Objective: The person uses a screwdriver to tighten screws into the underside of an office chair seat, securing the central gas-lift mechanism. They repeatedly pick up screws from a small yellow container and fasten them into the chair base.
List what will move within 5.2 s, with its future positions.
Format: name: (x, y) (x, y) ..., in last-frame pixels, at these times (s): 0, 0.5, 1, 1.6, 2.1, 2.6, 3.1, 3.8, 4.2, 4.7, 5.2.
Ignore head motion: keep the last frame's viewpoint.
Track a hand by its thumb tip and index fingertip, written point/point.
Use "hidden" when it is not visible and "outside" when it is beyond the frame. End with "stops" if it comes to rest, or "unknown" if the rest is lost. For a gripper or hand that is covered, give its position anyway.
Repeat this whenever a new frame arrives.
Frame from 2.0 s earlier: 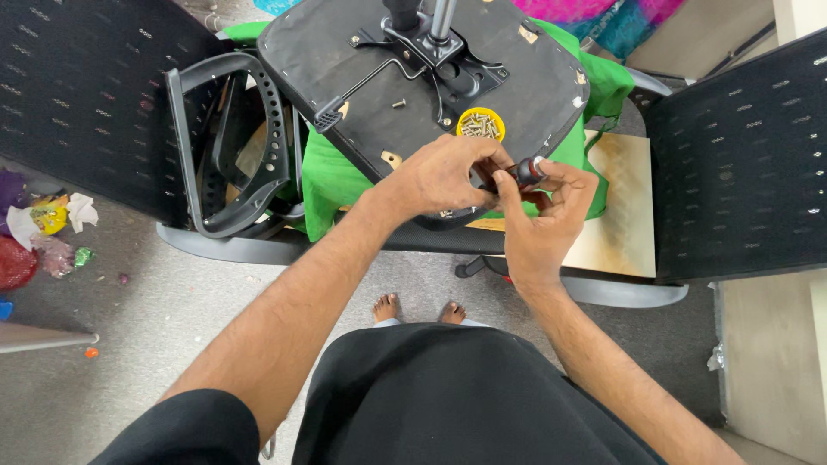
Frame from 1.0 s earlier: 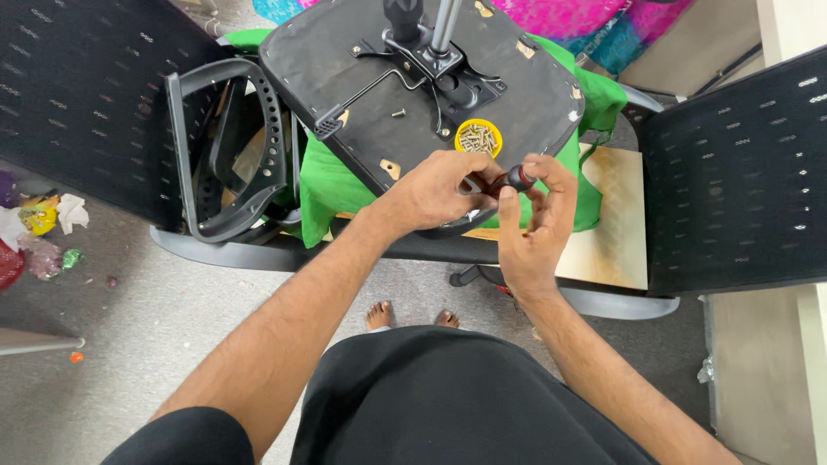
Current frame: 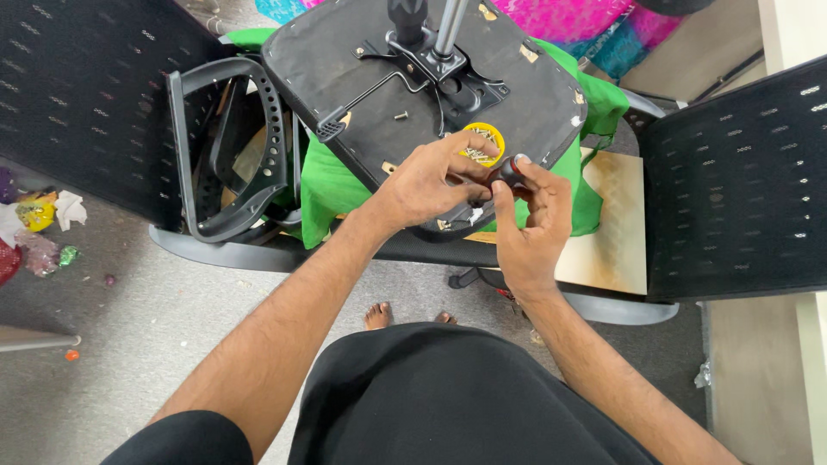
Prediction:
screwdriver with red and black handle: (501, 176) (502, 176) (498, 172) (499, 174) (495, 176) (497, 177) (495, 178) (492, 181) (493, 187) (488, 188) (489, 180)
left hand: (484, 199)/(491, 160) (481, 195)/(488, 150) (487, 195)/(484, 155) (486, 192)/(487, 157) (484, 197)/(488, 161) (489, 200)/(487, 159) (484, 205)/(487, 166) (482, 209)/(489, 171) (483, 218)/(488, 176) (481, 215)/(487, 178) (473, 203)/(499, 149)
right hand: (497, 189)/(525, 165) (495, 190)/(523, 164) (497, 185)/(518, 159) (490, 186)/(517, 162) (493, 195)/(514, 164) (496, 191)/(521, 166) (492, 198)/(513, 172) (485, 191)/(515, 169) (477, 201)/(519, 178) (471, 204)/(506, 181) (482, 196)/(510, 173)

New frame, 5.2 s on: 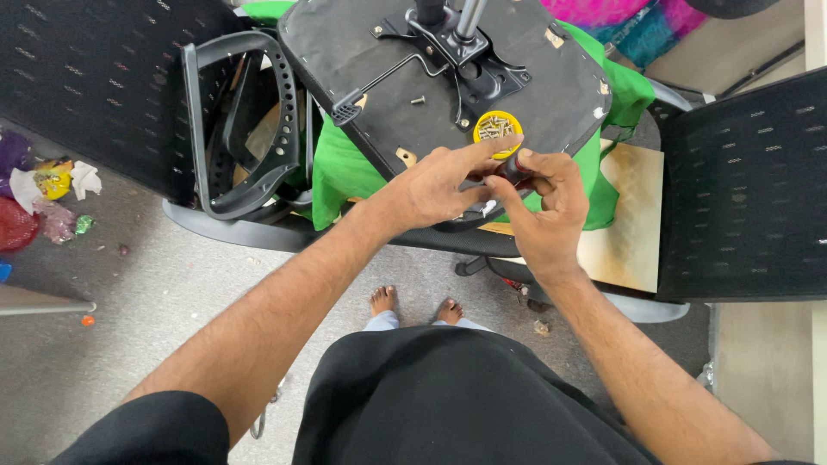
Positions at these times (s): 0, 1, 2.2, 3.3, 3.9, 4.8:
left hand: (486, 193)/(517, 137) (479, 190)/(517, 116) (485, 191)/(519, 130) (493, 194)/(532, 123) (482, 177)/(525, 125) (487, 201)/(505, 156)
right hand: (496, 185)/(527, 163) (491, 179)/(514, 157) (496, 180)/(522, 156) (493, 179)/(527, 154) (504, 177)/(531, 145) (495, 188)/(522, 157)

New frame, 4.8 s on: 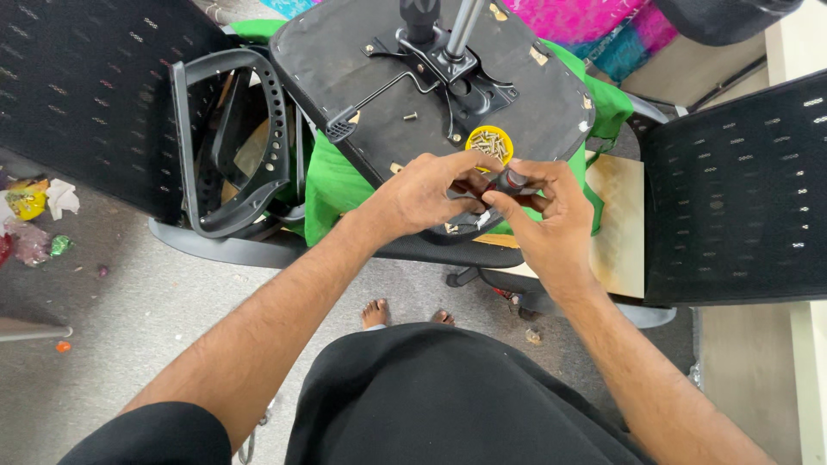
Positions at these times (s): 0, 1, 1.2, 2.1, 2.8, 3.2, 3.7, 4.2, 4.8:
screwdriver with red and black handle: (504, 182) (503, 180) (498, 183) (463, 208) (469, 202) (465, 208) (464, 209) (470, 198) (466, 195)
left hand: (484, 211)/(501, 168) (472, 217)/(479, 191) (478, 221)/(483, 197) (453, 227)/(456, 220) (447, 228)/(445, 223) stops
right hand: (491, 198)/(516, 168) (480, 188)/(515, 175) (478, 181)/(523, 189) (476, 215)/(461, 196) (486, 201)/(473, 193) (464, 207)/(482, 195) (461, 189)/(498, 190) (484, 199)/(479, 192) (484, 200)/(466, 187)

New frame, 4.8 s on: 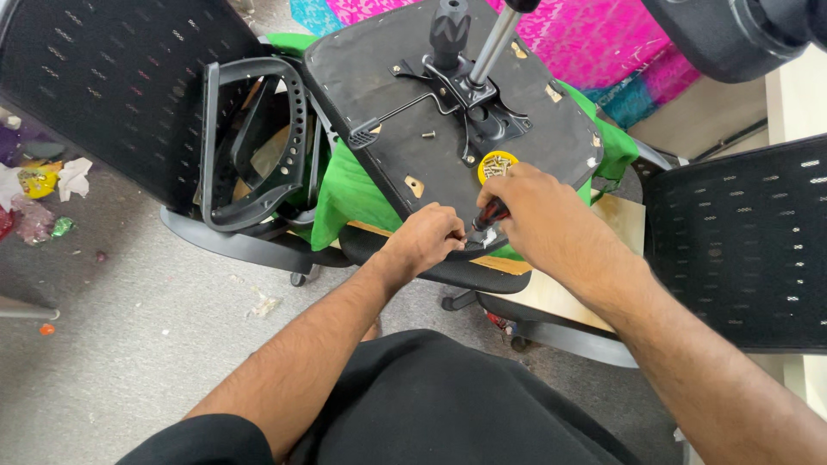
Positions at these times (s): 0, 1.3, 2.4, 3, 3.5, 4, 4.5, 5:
screwdriver with red and black handle: (487, 214) (483, 228) (486, 225) (494, 232) (491, 244) (489, 245) (490, 247) (482, 244)
right hand: (505, 221)/(488, 207) (479, 210)/(506, 217) (501, 228)/(492, 224) (490, 235)/(497, 227) (491, 249)/(513, 247) (501, 244)/(496, 236) (490, 261)/(505, 236) (492, 244)/(516, 260)

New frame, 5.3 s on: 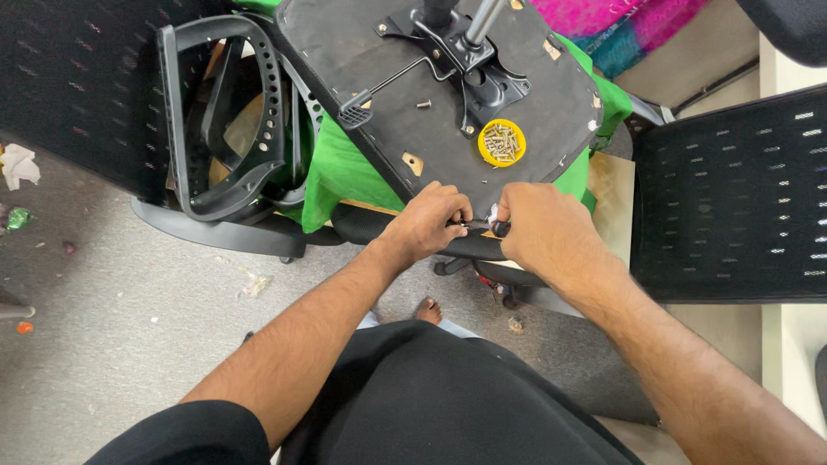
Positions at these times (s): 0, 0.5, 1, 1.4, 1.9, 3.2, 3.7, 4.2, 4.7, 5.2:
screwdriver with red and black handle: (494, 227) (493, 230) (488, 227) (519, 229) (546, 236) (559, 238) (598, 198) (544, 141) (556, 142) (566, 136)
black office chair seat with gas-lift mechanism: (442, 83) (442, 83) (442, 83) (442, 83) (444, 94) (437, 104) (437, 109) (449, 104) stops
left hand: (462, 235)/(463, 220) (462, 237)/(464, 218) (462, 237)/(465, 219) (435, 217)/(446, 204) (311, 100)/(315, 111) (336, 99)/(278, 71) (336, 135)/(275, 113) (409, 113)/(417, 88) (518, 154)/(525, 155) (531, 153)/(530, 148)
right hand: (511, 228)/(508, 219) (496, 243)/(521, 239) (499, 225)/(521, 231) (523, 211)/(549, 253) (515, 230)/(519, 239) (542, 224)/(548, 219) (576, 194)/(578, 188) (536, 153)/(546, 165) (549, 150)/(559, 158) (548, 154)/(558, 152)

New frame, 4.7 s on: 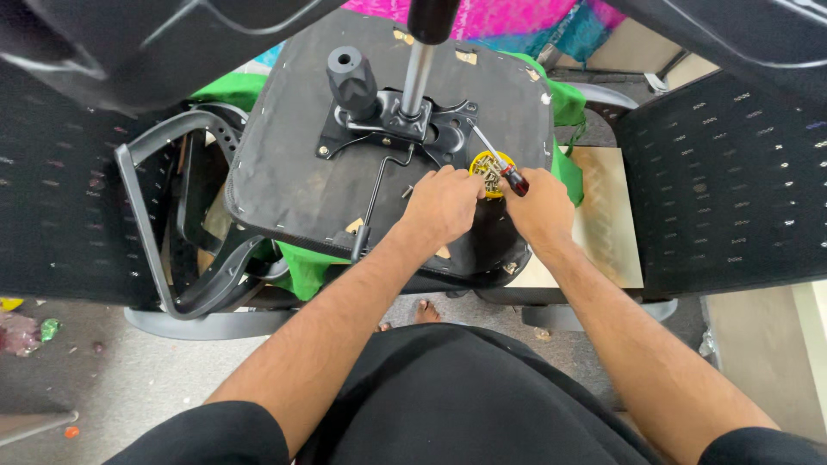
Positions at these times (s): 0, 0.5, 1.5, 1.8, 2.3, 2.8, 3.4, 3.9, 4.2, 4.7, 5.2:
screwdriver with red and black handle: (508, 172) (519, 162) (524, 170) (486, 214) (487, 222) (494, 220) (488, 218) (483, 218) (477, 217) (468, 219) (452, 221)
left hand: (468, 197)/(476, 195) (484, 189)/(483, 184) (433, 215)/(443, 216) (413, 225)/(419, 226) (401, 215)/(402, 216) (412, 243)/(403, 227) (407, 228)/(404, 222) (407, 226)/(403, 223) (410, 221)/(406, 219) stops
right hand: (501, 183)/(516, 187) (503, 186)/(515, 178) (493, 184)/(495, 193) (462, 236)/(459, 233) (461, 241)/(459, 242) (467, 238)/(463, 237) (466, 240)/(462, 239) (461, 242)/(458, 241) (455, 241)/(451, 241) (447, 242)/(445, 244) (435, 245)/(436, 245)

